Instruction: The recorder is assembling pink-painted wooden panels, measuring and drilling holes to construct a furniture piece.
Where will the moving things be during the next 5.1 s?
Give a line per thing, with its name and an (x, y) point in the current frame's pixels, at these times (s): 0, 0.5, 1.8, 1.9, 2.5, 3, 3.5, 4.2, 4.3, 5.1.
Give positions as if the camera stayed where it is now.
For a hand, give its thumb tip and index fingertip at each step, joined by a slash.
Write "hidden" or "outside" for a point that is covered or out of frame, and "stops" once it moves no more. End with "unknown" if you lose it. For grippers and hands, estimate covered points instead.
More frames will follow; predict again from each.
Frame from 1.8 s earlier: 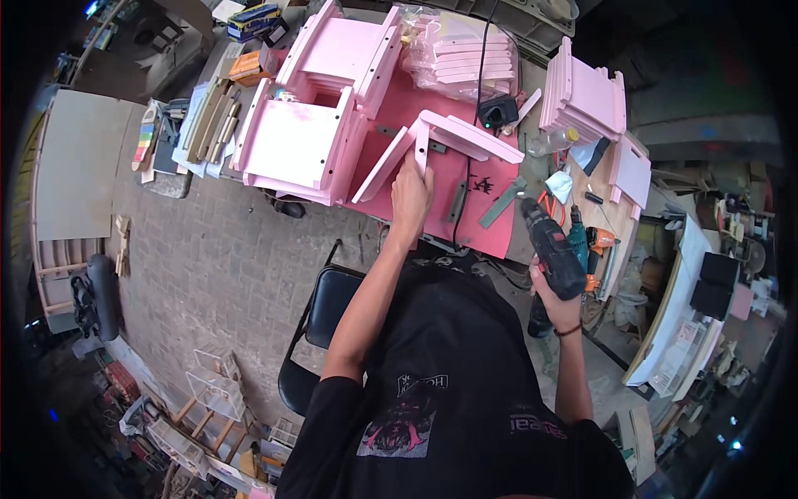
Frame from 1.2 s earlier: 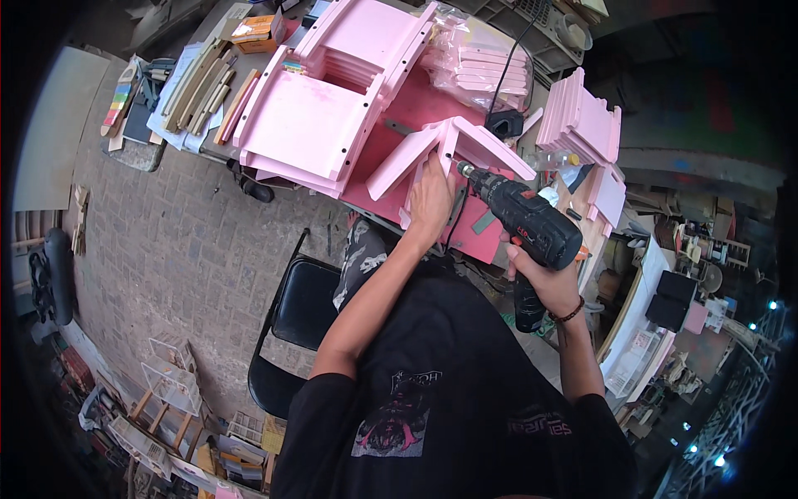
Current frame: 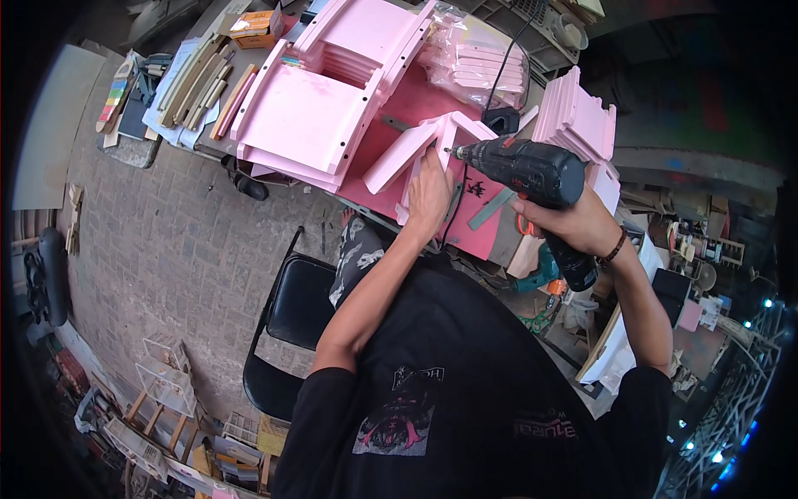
pink wooden folding panel assembly: (441, 152) (445, 150) (417, 148) (420, 148) (440, 152) stops
black cordless drill: (536, 177) (536, 172) (521, 248) (530, 251) (524, 243) (523, 254) (528, 227) (539, 168) (537, 169) (544, 168)
left hand: (447, 169)/(432, 149) (450, 169)/(436, 152) (431, 162)/(431, 170) (433, 160)/(433, 168) (443, 167)/(443, 168) (447, 167)/(444, 171) (448, 161)/(449, 162) (451, 164)/(452, 157) (453, 164)/(453, 157) (449, 164)/(444, 151)
right hand: (518, 205)/(518, 189) (520, 202)/(522, 181) (505, 262)/(522, 258) (514, 266)/(531, 260) (505, 260)/(529, 223) (507, 270)/(525, 239) (508, 243)/(525, 212) (519, 196)/(522, 167) (515, 193)/(523, 163) (523, 196)/(528, 171)

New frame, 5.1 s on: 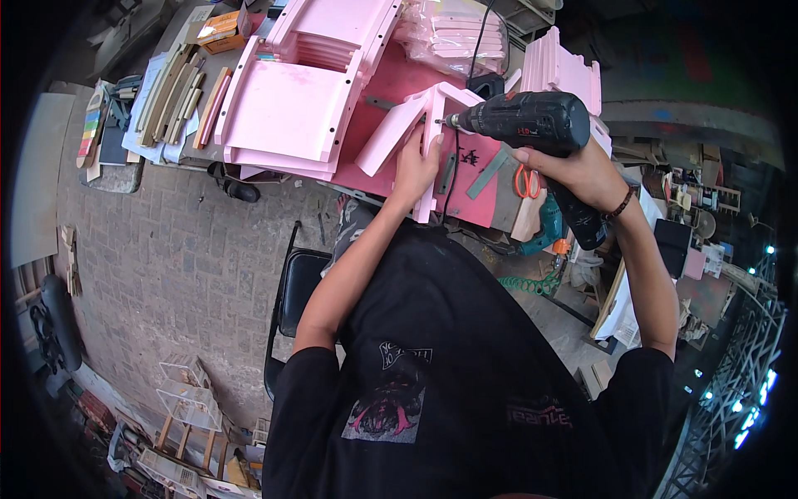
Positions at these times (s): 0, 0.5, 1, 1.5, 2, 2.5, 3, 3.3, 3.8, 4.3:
pink wooden folding panel assembly: (433, 130) (420, 125) (401, 127) (412, 124) (429, 120) (432, 121) (431, 120) (429, 121) (424, 120) (414, 119)
black cordless drill: (540, 128) (576, 190) (497, 197) stops
left hand: (440, 137)/(433, 125) (429, 128)/(432, 116) (458, 133)/(454, 130) (488, 197)/(483, 187) (427, 213)/(417, 203) (428, 214)/(420, 204) (427, 217)/(419, 205) (433, 212)/(418, 209) (419, 212)/(408, 208) (415, 209)/(404, 204)
right hand: (522, 159)/(523, 134) (562, 215)/(566, 180) (490, 220)/(505, 186) (512, 206)/(527, 178) (439, 84)/(435, 65) (435, 85)/(436, 72) (434, 85)/(438, 74) (433, 85)/(437, 74) (429, 83)/(434, 73) (422, 79)/(427, 67)

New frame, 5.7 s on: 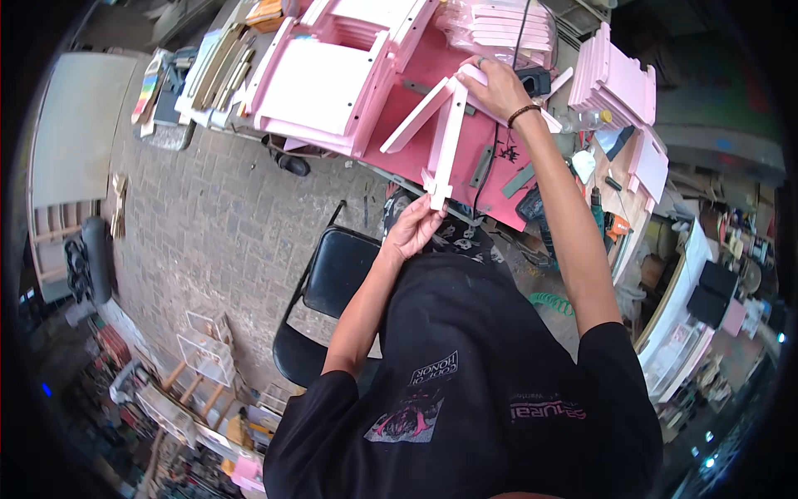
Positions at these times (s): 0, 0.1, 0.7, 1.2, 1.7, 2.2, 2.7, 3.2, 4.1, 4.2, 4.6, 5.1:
green corded drill: (597, 215) (597, 215) (597, 215) (597, 215) (597, 215) (597, 215) (597, 215) (597, 215) (597, 215) (597, 215) (597, 215) (583, 240)
left hand: (426, 200)/(441, 191) (429, 202)/(443, 195) (462, 134)/(451, 118) (449, 133)/(438, 128) (449, 122)/(436, 127) (446, 113)/(433, 115) (446, 113)/(434, 115) (453, 116)/(441, 116) (458, 126)/(443, 129) (460, 128)/(445, 131) (461, 119)/(461, 135) (443, 120)/(443, 130)
right hand: (460, 75)/(468, 66) (462, 77)/(470, 67) (456, 83)/(464, 77) (458, 80)/(467, 62) (408, 221)/(420, 214) (424, 205)/(429, 196) (425, 203)/(432, 191) (427, 205)/(435, 195) (417, 207)/(434, 208) (419, 207)/(436, 209) (425, 208)/(439, 214) (565, 263)/(572, 274)

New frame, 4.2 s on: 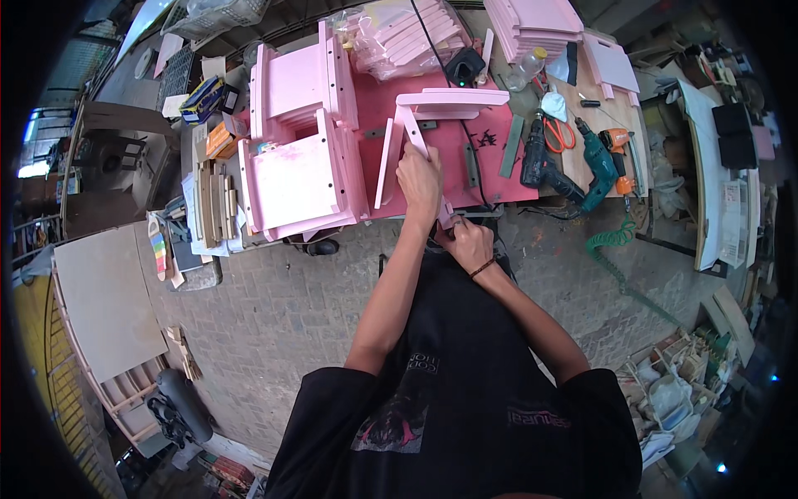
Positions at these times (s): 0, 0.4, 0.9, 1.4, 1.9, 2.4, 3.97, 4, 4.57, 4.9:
pink wooden folding panel assembly: (416, 132) (419, 134) (413, 137) (395, 141) (414, 141) (424, 138) (428, 142) (427, 141) (421, 134) (418, 144)
green corded drill: (598, 163) (598, 163) (593, 169) (588, 162) (648, 186) (534, 163) (482, 129) (482, 130) (635, 149) (615, 178)
left hand: (429, 146)/(420, 156) (425, 140)/(433, 152) (410, 149)/(417, 157) (395, 159)/(400, 160) (420, 148)/(425, 159) (438, 144)/(441, 151) (449, 139)/(450, 135) (449, 139)/(450, 135) (430, 142)/(433, 151) (429, 151)/(432, 162)
right hand: (437, 230)/(452, 224) (443, 228)/(457, 227) (593, 198)/(605, 204) (596, 177)/(585, 177) (653, 226)/(644, 206) (547, 208)/(552, 167) (480, 163)/(488, 98) (481, 163)/(489, 99) (654, 175)/(638, 166) (629, 198)/(611, 190)

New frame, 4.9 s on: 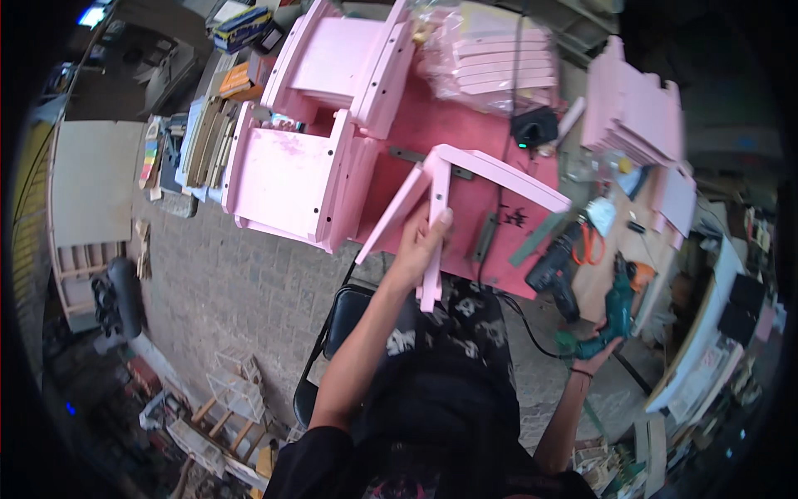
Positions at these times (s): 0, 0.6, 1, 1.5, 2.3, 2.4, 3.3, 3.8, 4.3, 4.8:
pink wooden folding panel assembly: (441, 197) (433, 203) (437, 189) (435, 183) (435, 184) (436, 184) (441, 177) (441, 175) (439, 183) (437, 186)
green corded drill: (617, 307) (607, 304) (601, 294) (603, 300) stops
left hand: (448, 212)/(446, 223) (439, 220)/(439, 229) (434, 200)/(437, 212) (431, 195)/(433, 200) (447, 185)/(440, 195) (445, 189)/(439, 197) (443, 201)/(442, 204) (441, 208)/(441, 204) stops
right hand: (619, 334)/(607, 316) (604, 328)/(600, 322) (600, 324)/(590, 323) (522, 307)/(523, 302) (420, 285)/(427, 267) (420, 285)/(426, 266) (423, 289)/(431, 274) (514, 290)/(517, 280) (541, 240)/(543, 235) (458, 295)/(461, 285)

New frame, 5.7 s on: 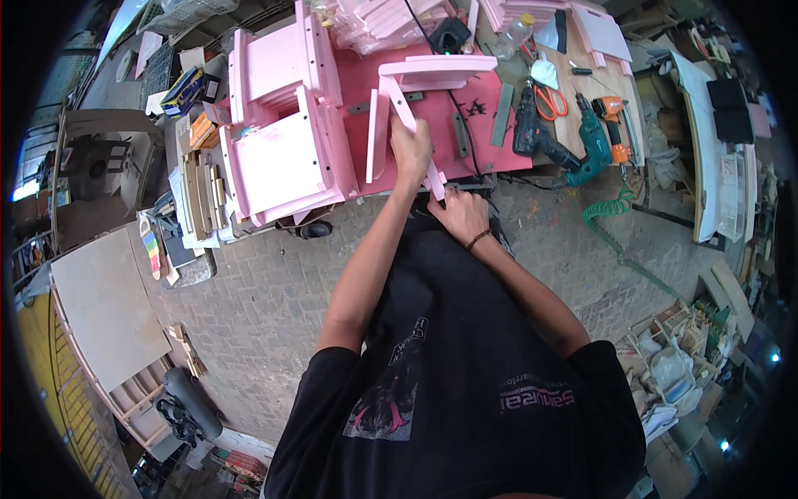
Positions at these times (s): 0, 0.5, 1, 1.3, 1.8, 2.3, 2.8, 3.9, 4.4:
left hand: (423, 120)/(414, 121) (419, 122)/(406, 124) (412, 121)/(399, 130) (408, 118)/(393, 130) (402, 120)/(389, 130) (414, 118)/(399, 126) (413, 130)/(429, 128) (397, 114)/(415, 117) (400, 118)/(417, 122)
right hand: (433, 200)/(450, 199) (434, 201)/(450, 201) (428, 206)/(441, 200) (432, 205)/(437, 187) (429, 206)/(429, 183) (433, 195)/(430, 193) (451, 192)/(447, 194) (443, 198)/(439, 198) (442, 203)/(440, 203)

